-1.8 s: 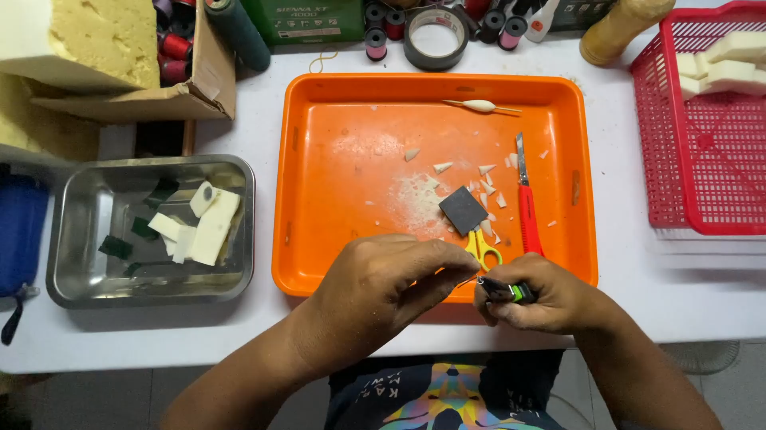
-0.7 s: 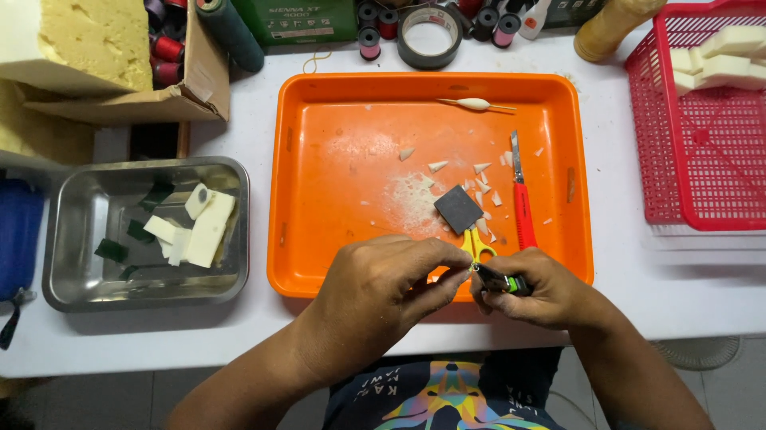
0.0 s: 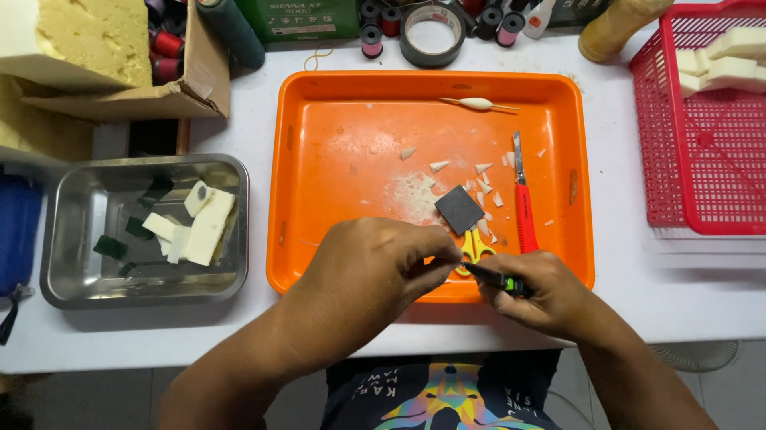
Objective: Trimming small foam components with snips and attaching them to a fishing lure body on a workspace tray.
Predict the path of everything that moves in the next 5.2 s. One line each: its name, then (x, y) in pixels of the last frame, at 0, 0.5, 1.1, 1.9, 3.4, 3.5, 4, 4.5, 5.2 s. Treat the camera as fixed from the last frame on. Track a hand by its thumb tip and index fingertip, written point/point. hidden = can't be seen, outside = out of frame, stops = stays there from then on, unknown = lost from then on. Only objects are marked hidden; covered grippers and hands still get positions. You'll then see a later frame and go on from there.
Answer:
black and green needle-nose pliers: (500, 281) (506, 270) (504, 270) (497, 254) (518, 239) (531, 231) (500, 260) (476, 294) (474, 288)
thin bent metal wire: (458, 264) (471, 243) (471, 243) (427, 192) (446, 207) (451, 209) stops
left hand: (453, 267)/(451, 264) (463, 244)/(458, 244) (461, 251)/(465, 237) (428, 194)/(440, 193) (435, 214)/(454, 208) (442, 213)/(457, 211) (446, 219)/(451, 208) (445, 221)/(437, 213) (449, 226)/(446, 214)
right hand: (484, 292)/(473, 283) (490, 283)/(485, 284) (482, 273)/(478, 256) (494, 274)/(467, 254) (493, 249)/(485, 238) (506, 242)/(499, 241) (488, 267)/(464, 256) (476, 306)/(443, 300) (477, 296)/(446, 302)

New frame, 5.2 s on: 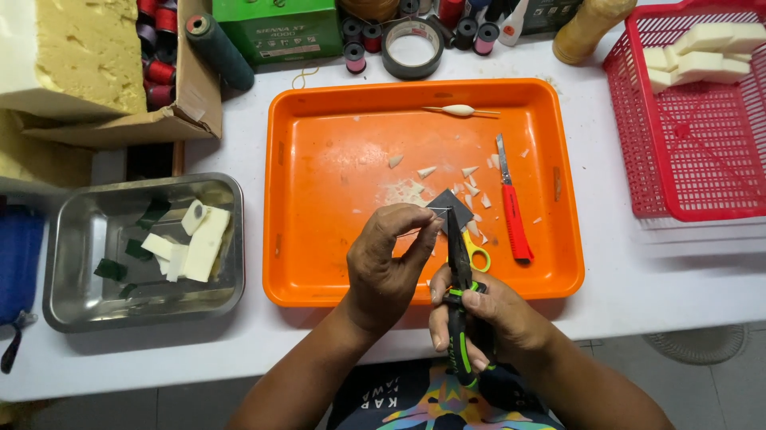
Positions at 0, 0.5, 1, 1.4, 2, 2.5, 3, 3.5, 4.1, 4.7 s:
black and green needle-nose pliers: (462, 287) (457, 274) (461, 262) (462, 258) (460, 276) (458, 275) (457, 273) (464, 278) (464, 270) (456, 277)
left hand: (433, 228)/(428, 216) (429, 221)/(431, 221) (428, 217)/(429, 220) (429, 213)/(432, 218) (424, 211)/(432, 208) (421, 213)/(429, 209) (420, 214)/(430, 212) (429, 219)/(437, 217) (423, 215)/(433, 213) (422, 213)/(429, 213)
right hand: (465, 295)/(437, 303) (446, 289)/(441, 287) (445, 277)/(449, 274) (449, 275)/(450, 264) (456, 289)/(436, 292) (448, 284)/(436, 287) (448, 279)/(433, 289) (452, 285)/(441, 302) (456, 278)/(443, 293) (448, 285)/(431, 297)

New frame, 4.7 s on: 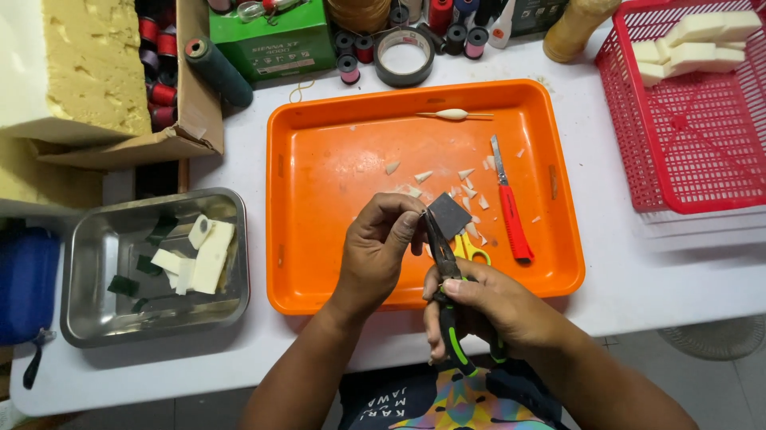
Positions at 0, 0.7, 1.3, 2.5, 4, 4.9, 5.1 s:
black and green needle-nose pliers: (451, 278) (451, 267) (452, 262) (446, 241) (457, 237) (443, 259) (443, 257)
thin bent metal wire: (423, 213) (423, 212) (425, 210) (419, 198) (408, 189) (415, 200) (414, 199)
left hand: (413, 217)/(421, 216) (416, 216)/(418, 220) (420, 213)/(419, 223) (419, 200)/(422, 210) (398, 192)/(406, 204) (407, 208)/(407, 209) (406, 209)/(406, 209)
right hand: (443, 286)/(428, 298) (443, 275)/(433, 292) (439, 272)/(438, 292) (445, 255)/(452, 253) (452, 258)/(442, 238) (438, 270)/(413, 267) (440, 270)/(423, 271)

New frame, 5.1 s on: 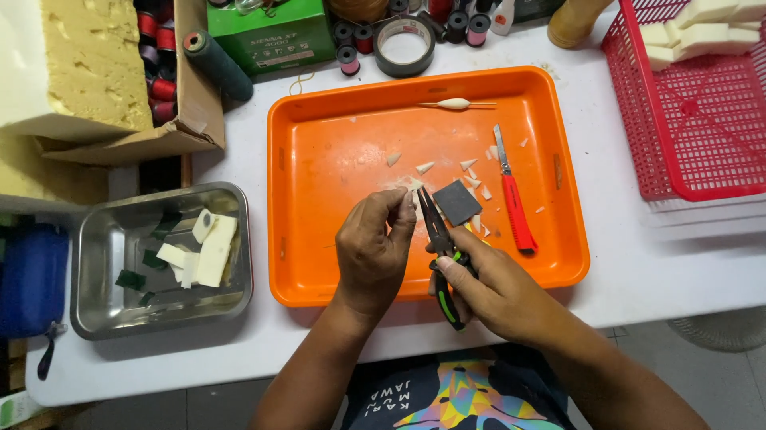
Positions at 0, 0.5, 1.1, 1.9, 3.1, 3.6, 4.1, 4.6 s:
black and green needle-nose pliers: (443, 248) (443, 247) (444, 248) (431, 278) (476, 204) (471, 203) (467, 205) (465, 208)
thin bent metal wire: (413, 190) (412, 190) (413, 191) (391, 188) (430, 210) (427, 204) stops
left hand: (404, 200)/(404, 200) (403, 199)/(405, 203) (407, 200)/(412, 203) (382, 191)/(386, 196) (419, 207)/(434, 213) (421, 202)/(433, 213) stops
right hand: (439, 262)/(422, 263) (436, 259)/(435, 258) (439, 257)/(433, 266) (434, 284)/(399, 274) (488, 203)/(470, 179) (483, 192)/(468, 167) (473, 198)/(467, 172) (470, 201)/(470, 186)

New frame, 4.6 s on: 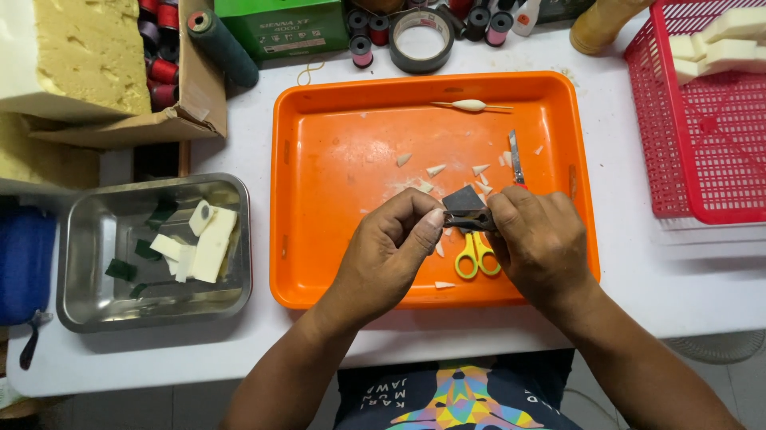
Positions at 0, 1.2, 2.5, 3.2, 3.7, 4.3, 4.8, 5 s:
black and green needle-nose pliers: (481, 220) (480, 216) (515, 221) (456, 279) (450, 284) (446, 284) (440, 271) (434, 260)
thin bent metal wire: (448, 215) (448, 211) (439, 197) (434, 204) (428, 209) (421, 206) (418, 197) (412, 190)
left hand: (440, 212)/(451, 226) (440, 206)/(445, 226) (430, 200)/(439, 211) (425, 214)/(431, 208) (418, 219)/(422, 209) (413, 216)/(414, 211) (413, 209)/(413, 205) (407, 202)/(405, 201)
right hand: (487, 213)/(489, 198) (492, 204)/(488, 193) (483, 236)/(477, 216) (444, 295)/(430, 289) (437, 303)/(425, 298) (432, 301)/(421, 299) (425, 282)/(414, 284) (419, 273)/(413, 283)

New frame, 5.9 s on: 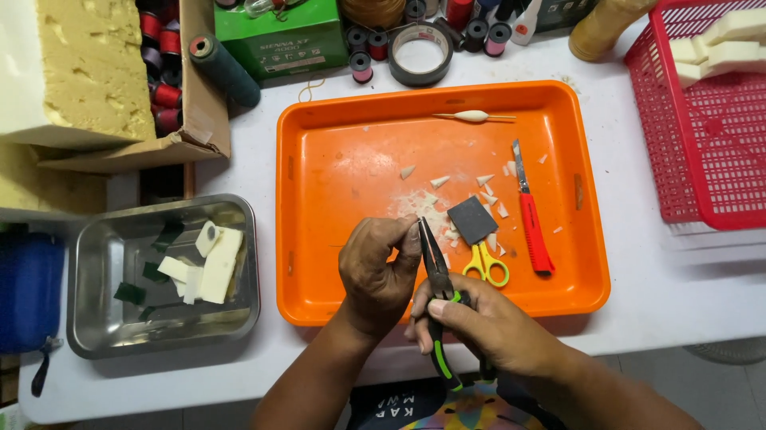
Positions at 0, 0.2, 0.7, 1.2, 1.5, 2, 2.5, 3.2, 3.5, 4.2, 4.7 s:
black and green needle-nose pliers: (443, 293) (441, 294) (442, 294) (437, 297) (431, 310) (526, 251) (482, 220) (486, 235) (488, 227) (495, 205) (485, 220)
thin bent metal wire: (419, 220) (423, 221) (422, 225) (419, 225) (410, 223) (414, 204) (443, 202) (453, 217) (456, 222) (453, 214) (457, 227)
left hand: (412, 233)/(413, 225) (418, 232)/(417, 225) (418, 237)/(419, 230) (413, 237)/(413, 232) (406, 233)/(404, 225) (405, 205)/(406, 219) (438, 205)/(443, 214) (450, 224)/(450, 236) (453, 227)/(446, 233) (450, 217)/(449, 221) (450, 226)/(454, 229)
right hand: (428, 304)/(418, 316) (425, 308)/(419, 313) (422, 297)/(428, 322) (420, 306)/(418, 320) (434, 353)/(388, 305) (501, 269)/(492, 280) (456, 216)/(449, 201) (447, 240)/(448, 226) (465, 227)/(458, 226) (460, 220)/(458, 219) (467, 228)/(474, 241)

